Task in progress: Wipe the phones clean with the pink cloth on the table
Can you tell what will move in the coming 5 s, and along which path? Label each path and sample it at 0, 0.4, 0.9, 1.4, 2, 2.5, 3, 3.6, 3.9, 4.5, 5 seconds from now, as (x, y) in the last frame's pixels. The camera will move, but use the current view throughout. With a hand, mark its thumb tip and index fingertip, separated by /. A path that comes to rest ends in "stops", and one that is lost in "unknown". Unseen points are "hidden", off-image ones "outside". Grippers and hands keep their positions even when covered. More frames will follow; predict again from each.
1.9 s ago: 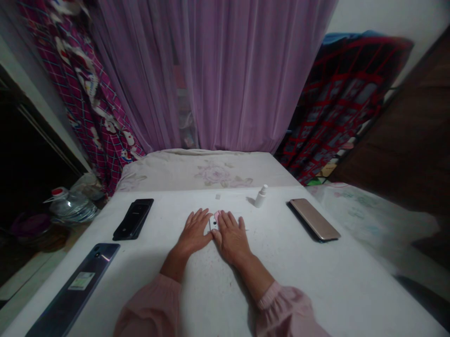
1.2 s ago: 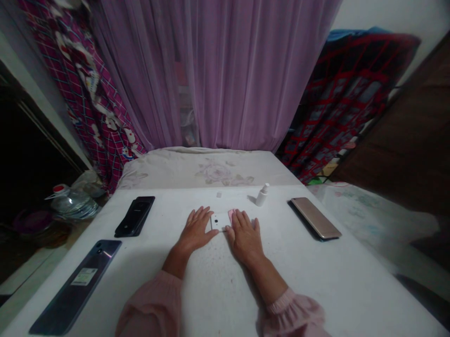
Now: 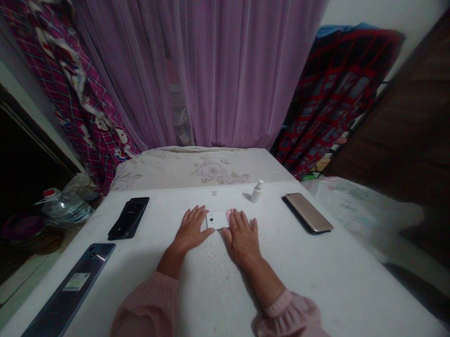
small pink cloth: (229, 214) (214, 220) (224, 220) (237, 216) (225, 215) (232, 210) (229, 207) (228, 208) (216, 211) (215, 211) (223, 209)
right hand: (224, 228)/(229, 212) (209, 241)/(215, 219) (215, 239)/(224, 218) (226, 232)/(237, 215) (217, 230)/(226, 214) (223, 223)/(231, 209) (223, 217)/(229, 205) (222, 216)/(227, 206) (213, 220)/(217, 208) (211, 222)/(215, 208) (218, 218)/(223, 207)

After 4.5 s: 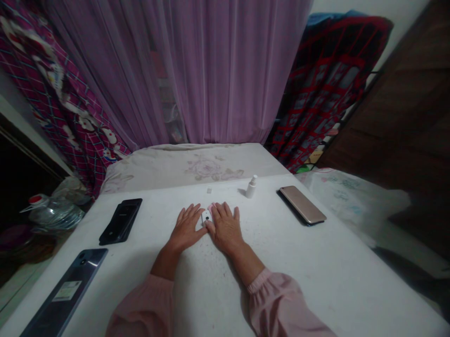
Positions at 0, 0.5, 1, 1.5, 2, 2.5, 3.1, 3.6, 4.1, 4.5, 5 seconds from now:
white smartphone: (207, 216) (210, 215) (215, 218) (215, 218) (211, 217) (208, 218) (210, 219) (209, 219) (212, 218) (218, 218) (218, 218)
small pink cloth: (210, 209) (218, 207) (228, 206) (224, 207) (218, 208) (212, 210) (217, 214) (214, 215) (218, 212) (231, 211) (227, 214)
right hand: (206, 220)/(210, 206) (213, 216)/(218, 204) (223, 211)/(228, 203) (221, 214)/(225, 204) (215, 217)/(219, 205) (211, 221)/(214, 207) (213, 227)/(218, 210) (209, 230)/(214, 213) (213, 226)/(219, 210) (223, 224)/(231, 209) (220, 229)/(227, 212)

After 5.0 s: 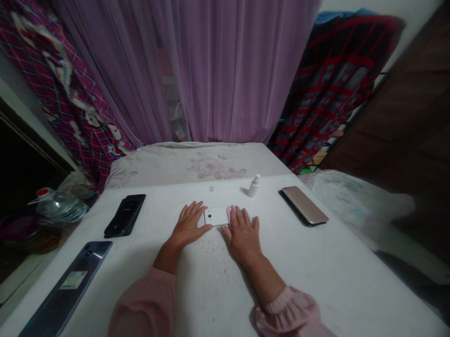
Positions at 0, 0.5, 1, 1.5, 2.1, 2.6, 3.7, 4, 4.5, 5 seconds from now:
white smartphone: (219, 215) (210, 217) (211, 217) (214, 217) (211, 217) (219, 215) (221, 216) (218, 216) stops
small pink cloth: (229, 212) (215, 215) (215, 217) (221, 215) (217, 216) (228, 209) (233, 209) (220, 213) (218, 215) (223, 214)
right hand: (221, 226)/(229, 209) (210, 234)/(216, 213) (208, 236)/(216, 214) (214, 233)/(223, 213) (211, 234)/(219, 214) (221, 223)/(228, 207) (225, 222)/(233, 207) (215, 229)/(222, 211) (211, 233)/(220, 213) (215, 229)/(224, 211)

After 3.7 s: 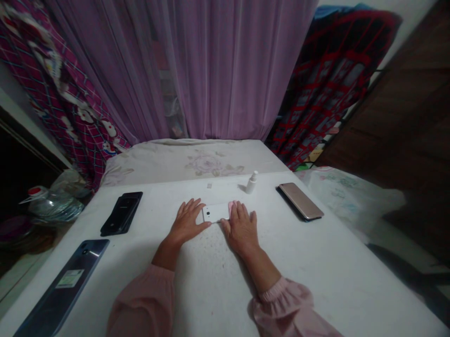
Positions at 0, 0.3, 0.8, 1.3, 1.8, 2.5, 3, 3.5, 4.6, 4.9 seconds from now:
white smartphone: (219, 213) (215, 213) (210, 214) (213, 212) (216, 211) (213, 209) (216, 209) (206, 210) (219, 211) (208, 210)
small pink cloth: (231, 206) (218, 210) (216, 212) (221, 210) (226, 204) (220, 200) (227, 201) (211, 207) (230, 203) (213, 207)
right hand: (223, 219)/(231, 204) (212, 226)/(220, 208) (209, 230)/(218, 210) (213, 226)/(221, 208) (219, 215)/(226, 201) (216, 211)/(221, 197) (226, 208)/(229, 195) (210, 217)/(211, 201) (227, 212)/(229, 198) (212, 218)/(214, 202)

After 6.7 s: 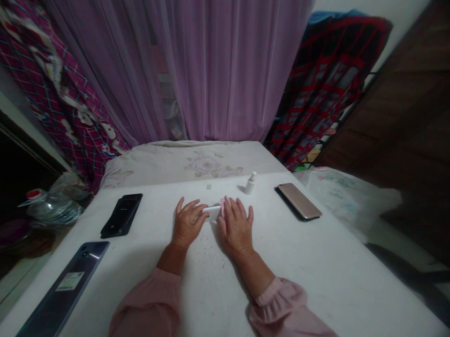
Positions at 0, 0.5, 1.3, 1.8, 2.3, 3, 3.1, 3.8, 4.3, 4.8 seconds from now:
white smartphone: (215, 213) (221, 211) (222, 209) (220, 207) (225, 211) (217, 210) (215, 212) (222, 207) (221, 207) (214, 210)
small pink cloth: (223, 205) (238, 204) (241, 204) (242, 205) (235, 201) (221, 194) (214, 197) (229, 190) (230, 190) (221, 197)
left hand: (207, 211)/(209, 208) (207, 211)/(209, 208) (207, 211)/(210, 210) (205, 209)/(207, 207) (214, 213)/(219, 210) (213, 206)/(216, 205) (212, 206)/(217, 205) (214, 206)/(216, 207) (213, 206)/(216, 206) (209, 207)/(210, 204)
right hand: (222, 216)/(224, 200) (236, 212)/(240, 196) (239, 209)/(239, 198) (240, 207)/(236, 198) (237, 204)/(229, 198) (226, 207)/(221, 191) (222, 209)/(215, 194) (236, 204)/(229, 188) (234, 206)/(227, 188) (225, 209)/(218, 192)

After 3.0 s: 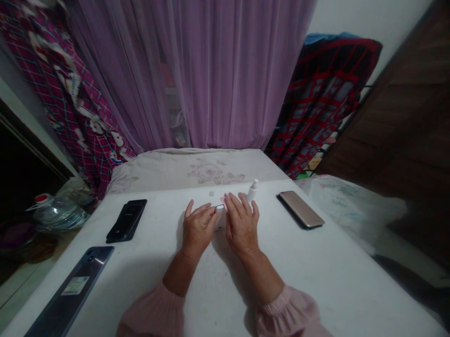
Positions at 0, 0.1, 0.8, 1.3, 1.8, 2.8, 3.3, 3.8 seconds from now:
white smartphone: (220, 216) (218, 218) (225, 213) (224, 213) (218, 216) (225, 220) (241, 212) (220, 218)
small pink cloth: (224, 200) (217, 203) (231, 197) (232, 197) (224, 203) (233, 210) (217, 215) (222, 213)
left hand: (217, 212)/(219, 212) (216, 212)/(220, 211) (217, 212)/(219, 213) (217, 212)/(219, 212) (212, 213)/(213, 210) (219, 223)/(221, 220) stops
right hand: (229, 213)/(224, 197) (225, 215)/(218, 200) (239, 210)/(232, 194) (237, 212)/(230, 195) (228, 215)/(221, 198) (241, 220)/(234, 206) (223, 225)/(218, 211) (230, 225)/(224, 210)

